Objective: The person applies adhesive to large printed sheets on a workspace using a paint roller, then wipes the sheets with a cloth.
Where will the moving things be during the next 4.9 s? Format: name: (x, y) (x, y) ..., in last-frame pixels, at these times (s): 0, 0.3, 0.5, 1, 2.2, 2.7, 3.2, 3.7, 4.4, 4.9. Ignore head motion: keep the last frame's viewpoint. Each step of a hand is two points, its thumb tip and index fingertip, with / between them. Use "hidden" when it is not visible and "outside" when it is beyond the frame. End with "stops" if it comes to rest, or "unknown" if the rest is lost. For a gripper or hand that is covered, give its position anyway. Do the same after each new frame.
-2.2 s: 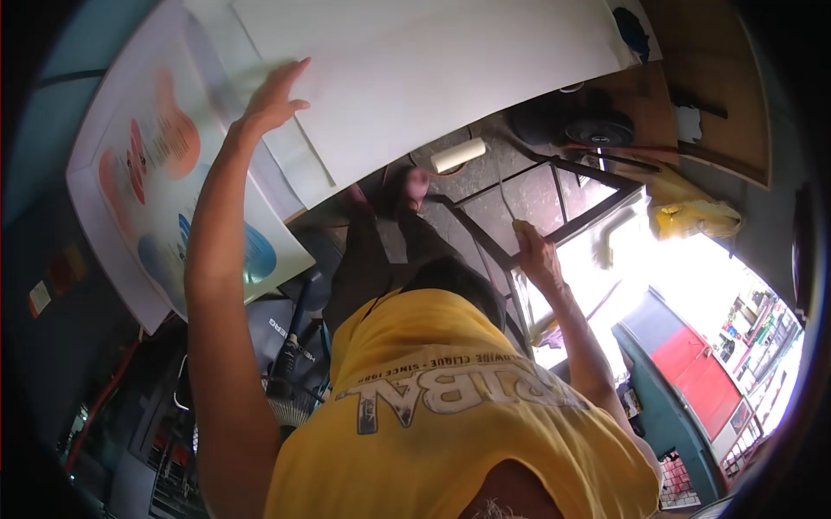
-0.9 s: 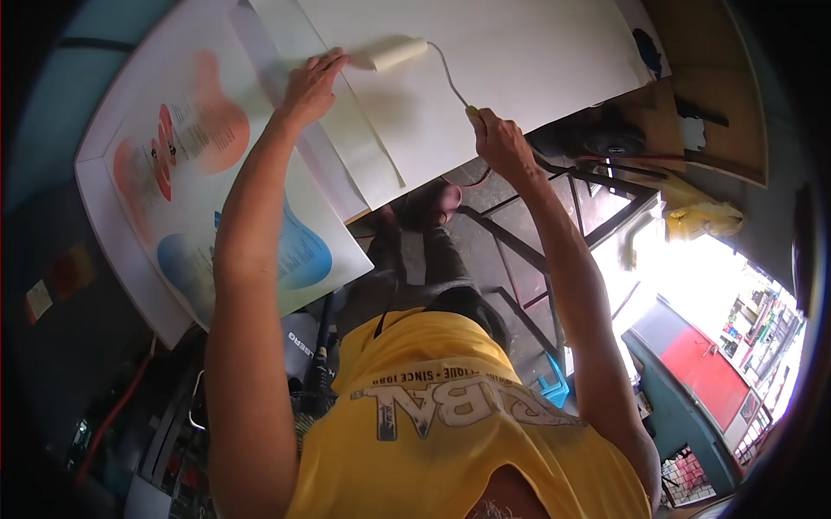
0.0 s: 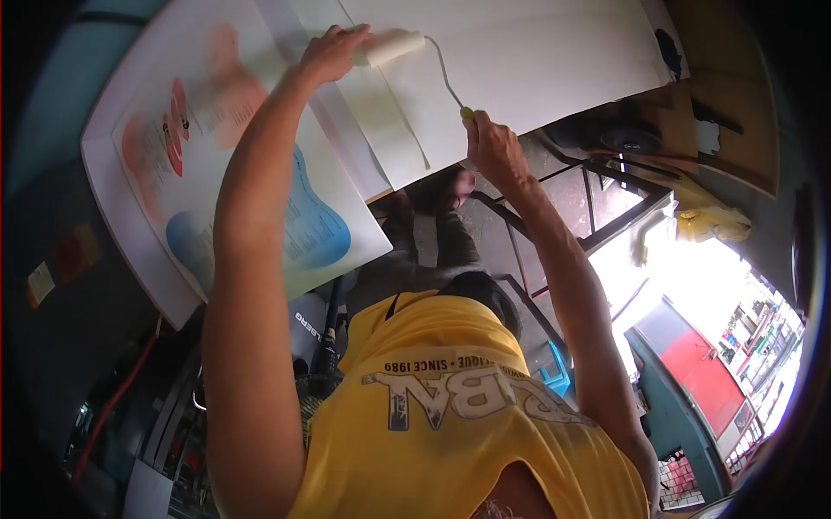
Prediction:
small paint roller: (445, 78) (482, 146) (504, 202) (462, 92) (670, 70) (636, 64) (536, 88) (460, 105) (603, 50) (657, 44)
left hand: (336, 54)/(368, 33) (331, 57)/(367, 35) (332, 58)/(369, 35) (331, 61)/(368, 37) (335, 64)/(358, 33) (333, 64)/(354, 32) (356, 55)/(360, 33) (360, 53)/(365, 29) (334, 63)/(362, 31) (331, 70)/(366, 34)
right hand: (472, 124)/(475, 122) (506, 203)/(507, 195) (526, 252)/(530, 237) (485, 142)/(490, 139) (696, 78)/(696, 75) (667, 66)/(666, 65) (581, 78)/(589, 78) (513, 91)/(531, 90) (639, 47)/(640, 46) (686, 46)/(690, 46)

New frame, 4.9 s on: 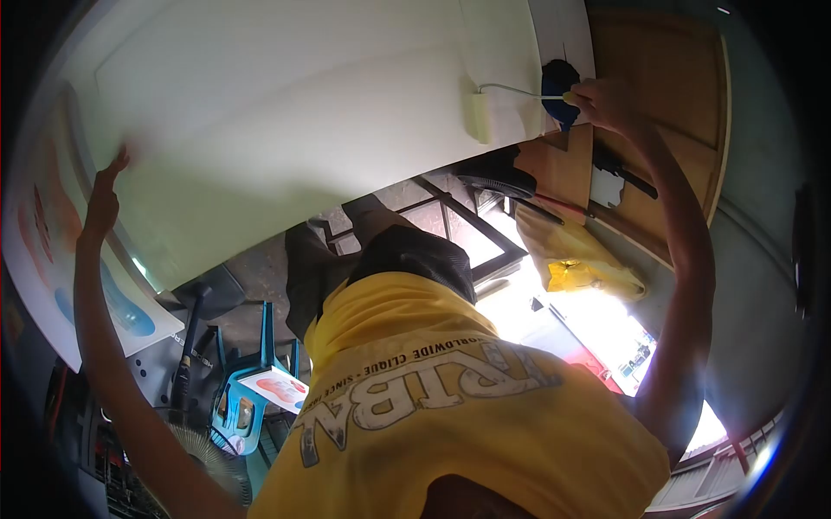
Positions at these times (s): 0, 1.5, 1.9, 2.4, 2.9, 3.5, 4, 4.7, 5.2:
small paint roller: (519, 92) (147, 208) (136, 181) (308, 76) (496, 50) (500, 31) (266, 72) (133, 172) (456, 300)
left hand: (104, 202)/(125, 155) (104, 190)/(126, 160) (105, 184)/(127, 160) (100, 185)/(126, 153) (100, 190)/(129, 155) (102, 192)/(129, 157) (98, 180)/(125, 154) (103, 169)/(125, 133) (105, 162)/(128, 132)
right hand: (572, 99)/(583, 98) (164, 192)/(185, 178) (153, 161)/(177, 145) (366, 56)/(386, 54) (550, 52)/(556, 51) (562, 29)/(568, 30) (321, 39)/(350, 35) (148, 151)/(169, 137) (435, 351)/(424, 345)

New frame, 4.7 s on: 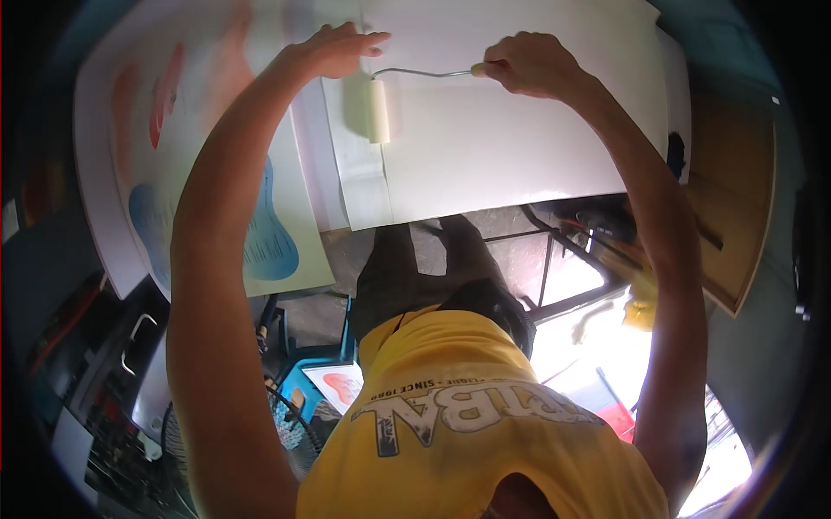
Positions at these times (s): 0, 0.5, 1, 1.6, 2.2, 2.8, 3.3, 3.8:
small paint roller: (426, 74) (635, 289) (580, 371) (573, 356) hidden hidden hidden hidden
large printed sheet with blue and orange design: (513, 117) (513, 117) (513, 117) (513, 117) (513, 117) (536, 122) (507, 125) (499, 112)
left hand: (341, 56)/(384, 40) (330, 55)/(379, 42) (456, 221)/(495, 207) (427, 285)/(444, 261) (374, 187)/(371, 186) (368, 173)/(362, 177) (359, 159)/(347, 169) (354, 155)/(355, 157)
right hand: (484, 66)/(501, 70) (610, 330)/(596, 328) (554, 370)/(545, 366) (545, 356)/(548, 365) (614, 238)/(616, 234) (646, 182)/(642, 179) (622, 202)/(617, 198) (612, 220)/(604, 205)

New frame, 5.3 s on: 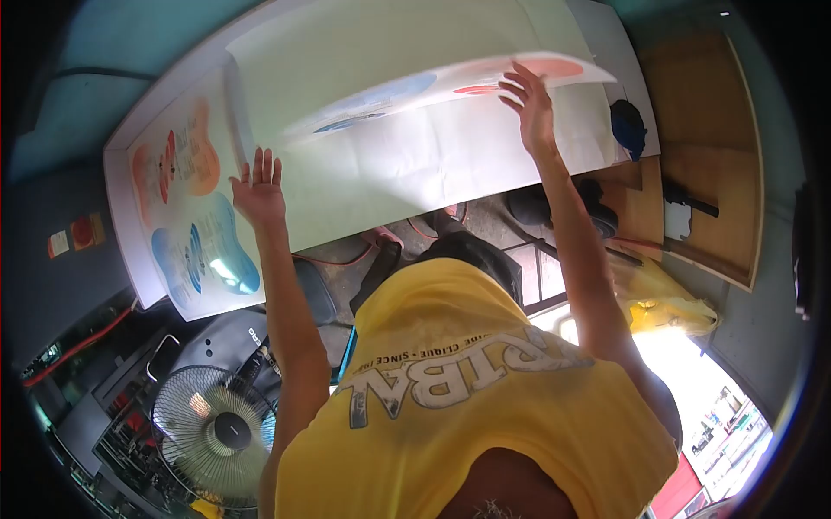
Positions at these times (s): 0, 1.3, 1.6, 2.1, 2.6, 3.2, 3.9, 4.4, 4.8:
large printed sheet with blue and orange design: (435, 88) (426, 73) (421, 93) stops
purple and yellow cloth: (503, 403) (503, 403) (503, 403) (552, 342) (382, 73) (480, 55) (539, 55) (543, 81) (418, 90)
left hand: (231, 176)/(251, 159) (386, 105)/(389, 80) (388, 105)/(390, 78) (385, 101)/(386, 73) (368, 106)/(359, 75) (369, 100)/(356, 70) (372, 107)/(360, 74) (371, 131)/(361, 98) (376, 109)/(364, 85)
right hand: (541, 76)/(512, 67) (491, 247)/(506, 235) (490, 401)/(501, 410) (533, 344)/(535, 344) (355, 103)/(359, 69) (469, 70)/(464, 47) (535, 62)/(529, 42) (541, 86)/(542, 73) (396, 109)/(397, 85)

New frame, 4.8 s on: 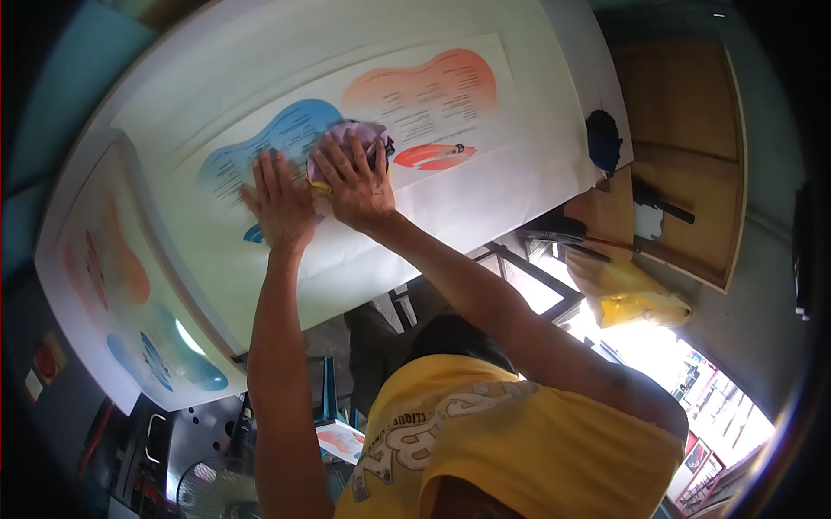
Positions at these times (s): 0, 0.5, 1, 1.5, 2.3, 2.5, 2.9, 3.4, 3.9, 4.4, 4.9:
purple and yellow cloth: (351, 153) (487, 88) (407, 113) (400, 80) (503, 73) (515, 103) (532, 139) (512, 92) (371, 87) (356, 74) (428, 48)
left hand: (301, 183)/(279, 155) (314, 184)/(280, 149) (318, 185)/(279, 150) stops
right hand: (326, 185)/(320, 152) (477, 106)/(471, 75) (391, 149)/(380, 119) (396, 102)/(381, 80) (488, 77)/(498, 56) (502, 107)/(512, 85) (525, 148)/(531, 125) (492, 104)/(503, 83) (368, 113)/(360, 85) (346, 98)/(337, 68) (420, 67)/(417, 45)

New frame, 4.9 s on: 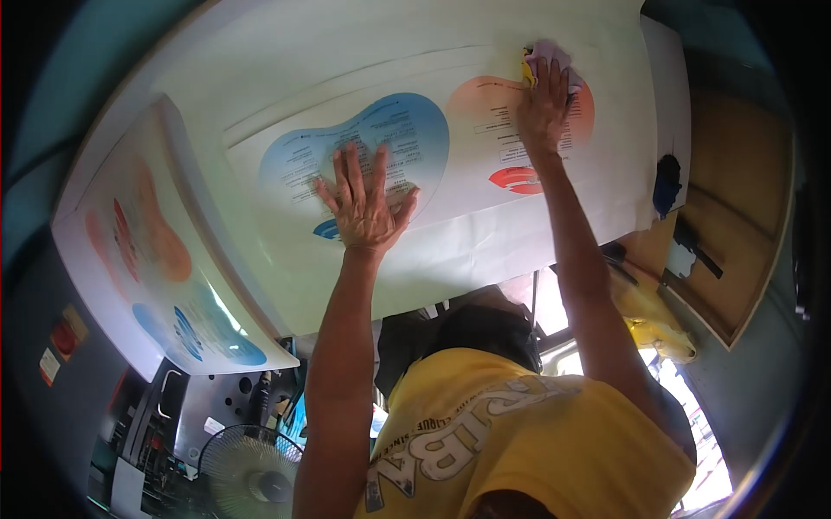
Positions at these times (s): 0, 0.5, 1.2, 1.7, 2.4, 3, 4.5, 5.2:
purple and yellow cloth: (549, 70) (535, 110) (438, 183) (443, 160) (292, 242) (504, 116) (522, 93) (328, 116)
left hand: (414, 193)/(380, 151) (382, 190)/(352, 153) (486, 201)/(451, 155) (493, 177)/(475, 144) (341, 234)/(300, 217) (531, 144)/(539, 112) (523, 112)/(522, 81) (336, 138)/(326, 97)
right hand: (533, 85)/(536, 61) (521, 123)/(515, 103) (530, 152)/(538, 126) (516, 145)/(521, 112) (511, 159)/(536, 127) (523, 152)/(541, 123) (517, 146)/(538, 116) (516, 167)/(544, 140)

